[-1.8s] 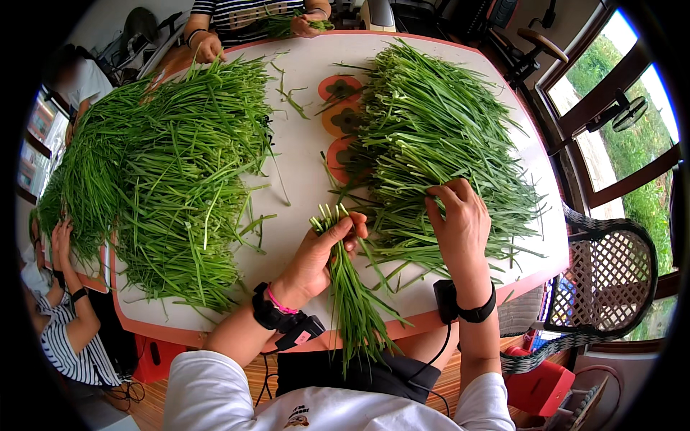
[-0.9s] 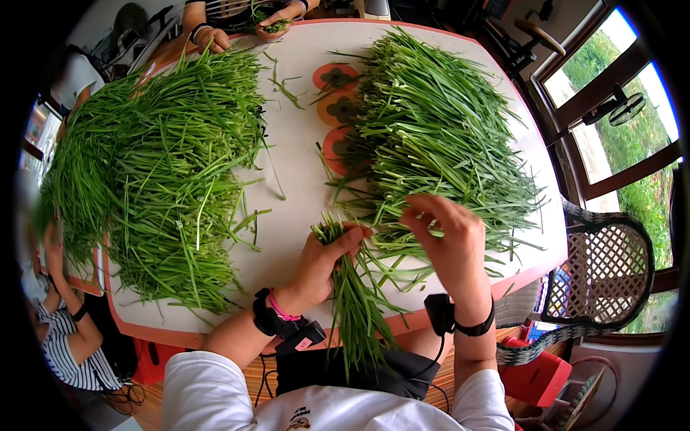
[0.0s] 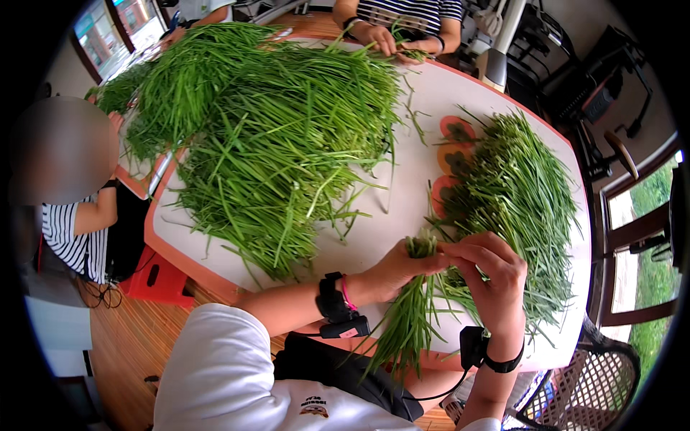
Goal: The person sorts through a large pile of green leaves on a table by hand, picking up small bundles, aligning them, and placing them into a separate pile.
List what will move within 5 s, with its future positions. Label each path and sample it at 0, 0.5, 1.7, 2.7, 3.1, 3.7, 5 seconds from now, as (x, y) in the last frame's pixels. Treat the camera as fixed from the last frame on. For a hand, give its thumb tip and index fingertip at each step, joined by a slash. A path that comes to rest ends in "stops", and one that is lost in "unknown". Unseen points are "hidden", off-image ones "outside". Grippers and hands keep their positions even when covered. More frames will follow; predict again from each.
bundle of green chive leaves: (413, 305) (404, 326) hidden hidden hidden hidden hidden
left hand: (448, 259)/(455, 253) (443, 288)/(443, 290) (249, 181)/(263, 170) (267, 245)/(286, 183) (436, 219)/(444, 203) (491, 197)/(492, 185) (490, 180)/(499, 189)
right hand: (460, 258)/(455, 244) (539, 237)/(528, 233) (598, 254)/(578, 235) (560, 225)/(559, 221) (503, 230)/(510, 227) (518, 211)/(521, 208) (543, 264)/(546, 257)

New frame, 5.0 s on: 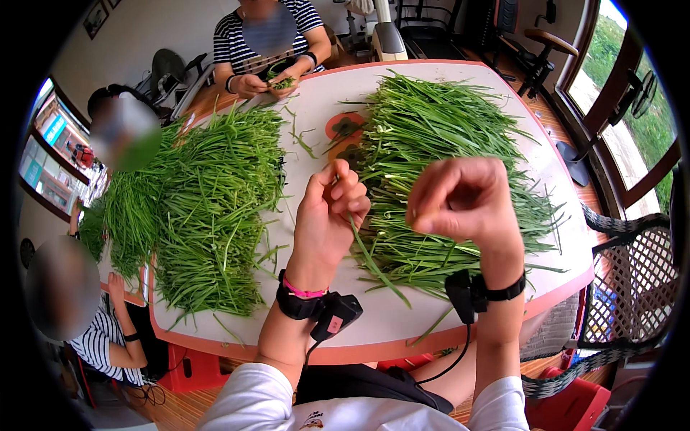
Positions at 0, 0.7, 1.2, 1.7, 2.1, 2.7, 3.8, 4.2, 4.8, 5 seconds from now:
bundle of green chive leaves: (364, 250) (355, 245) (363, 202) (351, 213) (349, 206) (350, 211) (351, 238) (350, 250) (347, 253) (359, 242)
left hand: (337, 172)/(346, 175) (342, 163)/(363, 163) (373, 178)/(385, 174) (341, 170)/(358, 176) (330, 166)/(354, 181) (345, 169)/(368, 174) (344, 198)/(371, 204) (331, 178)/(355, 194) (357, 178)/(366, 197) (372, 180)/(381, 178)
right hand: (414, 228)/(416, 218) (421, 204)/(428, 191) (404, 183)/(414, 176) (413, 181)/(420, 171) (421, 182)/(421, 172) (417, 174)/(413, 164) (426, 177)/(428, 168) (424, 194)/(423, 181) (446, 155)/(445, 152) (466, 144)/(464, 140)

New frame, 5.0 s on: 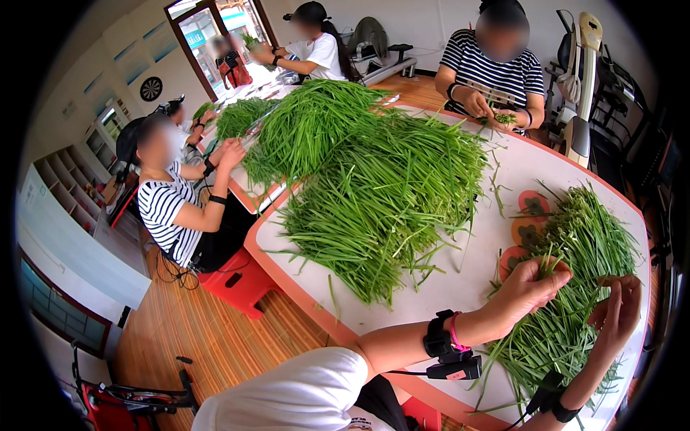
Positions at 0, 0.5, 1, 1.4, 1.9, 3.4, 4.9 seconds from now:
bundle of green chive leaves: (525, 310) (536, 305) (547, 310) (540, 324) (525, 330) (525, 303) (521, 308)
left hand: (567, 273)/(567, 274) (574, 290)/(582, 281) (580, 317)/(576, 316) (566, 330)/(566, 326) (553, 291)/(555, 301) (532, 236)/(540, 253) (533, 236)/(543, 233)
right hand: (618, 284)/(618, 280) (591, 293)/(592, 291) (581, 319)/(587, 296) (570, 326)/(581, 320) (557, 317)/(564, 308) (579, 285)/(581, 281) (571, 308)/(574, 304)

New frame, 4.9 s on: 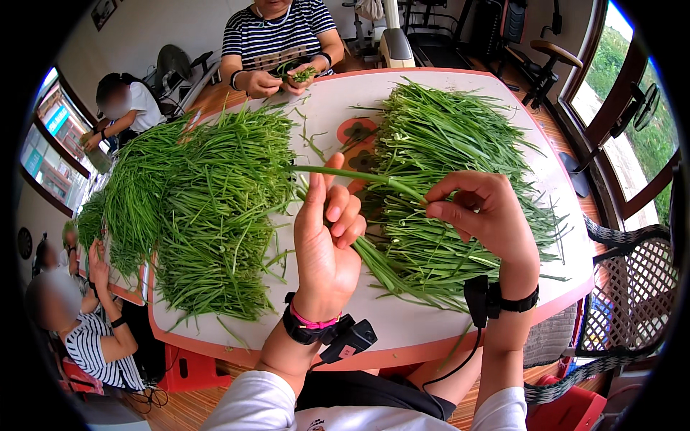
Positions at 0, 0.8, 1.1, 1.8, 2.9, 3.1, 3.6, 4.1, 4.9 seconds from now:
bundle of green chive leaves: (364, 250) (385, 258) (383, 260) (368, 235) (363, 247) (370, 245) (346, 243) (336, 233) (342, 246)
left hand: (323, 176)/(342, 162) (402, 197)/(410, 199) (384, 187)/(395, 198) (415, 224)/(411, 214) (383, 197)/(389, 189) (417, 217)/(417, 204) (332, 175)/(339, 189) (333, 169)/(364, 169) (346, 172)/(363, 181)
right hand: (433, 211)/(434, 204) (426, 212)/(426, 208) (431, 226)/(423, 206) (428, 202)/(433, 197) (425, 202)/(419, 189) (431, 210)/(429, 203) (412, 224)/(413, 218) (412, 204)/(411, 198) (418, 222)/(415, 211)

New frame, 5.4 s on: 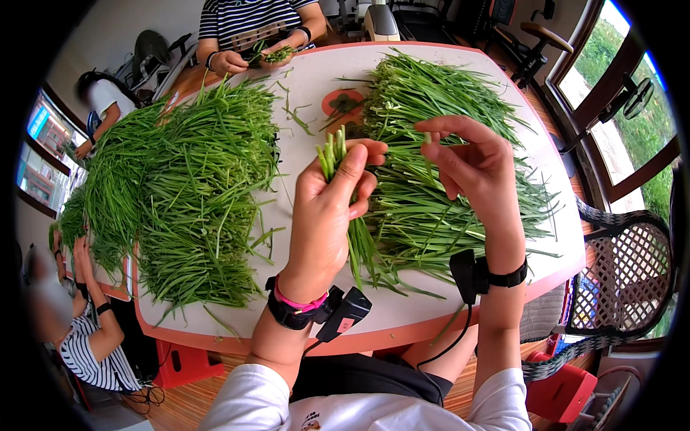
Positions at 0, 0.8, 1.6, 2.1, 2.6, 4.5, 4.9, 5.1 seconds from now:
bundle of green chive leaves: (354, 213) (371, 226) (308, 232) (283, 210) (327, 230) (287, 201) (281, 221) (282, 220)
left hand: (364, 145)/(384, 150) (389, 172)/(405, 189) (275, 127)/(311, 109) (269, 123)/(308, 110) (353, 167)/(374, 185) (250, 128)/(266, 130) (241, 128)/(262, 130) (238, 129)/(260, 129)
right hand: (429, 149)/(420, 131) (414, 180)/(410, 174) (415, 232)/(418, 225) (407, 169)/(402, 155) (412, 157)/(415, 139) (429, 177)/(431, 173) (431, 171)/(434, 169) (420, 168)/(423, 165)

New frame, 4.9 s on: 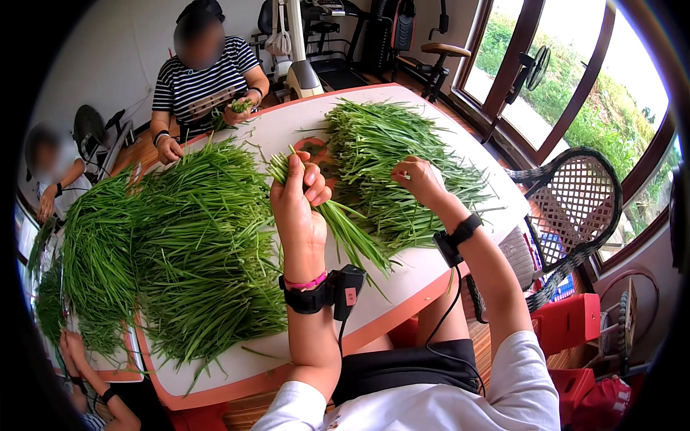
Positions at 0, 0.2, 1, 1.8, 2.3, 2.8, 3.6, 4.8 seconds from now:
bundle of green chive leaves: (332, 215) (335, 213) (358, 215) (319, 270) (322, 300) (338, 304) (325, 282) (377, 251)
left hand: (294, 154)/(307, 155) (294, 154)/(308, 154) (379, 168)/(375, 166) (333, 219)/(341, 229) (335, 251)/(346, 254) (356, 259)/(362, 259) (305, 230)/(320, 224) (358, 206)/(362, 208)
right hand: (397, 178)/(397, 177) (387, 179)/(388, 177) (387, 156)/(374, 147) (402, 140)/(396, 138) (396, 244)/(393, 238) (361, 242)/(357, 238) (401, 287)/(405, 278) (403, 168)/(408, 166)

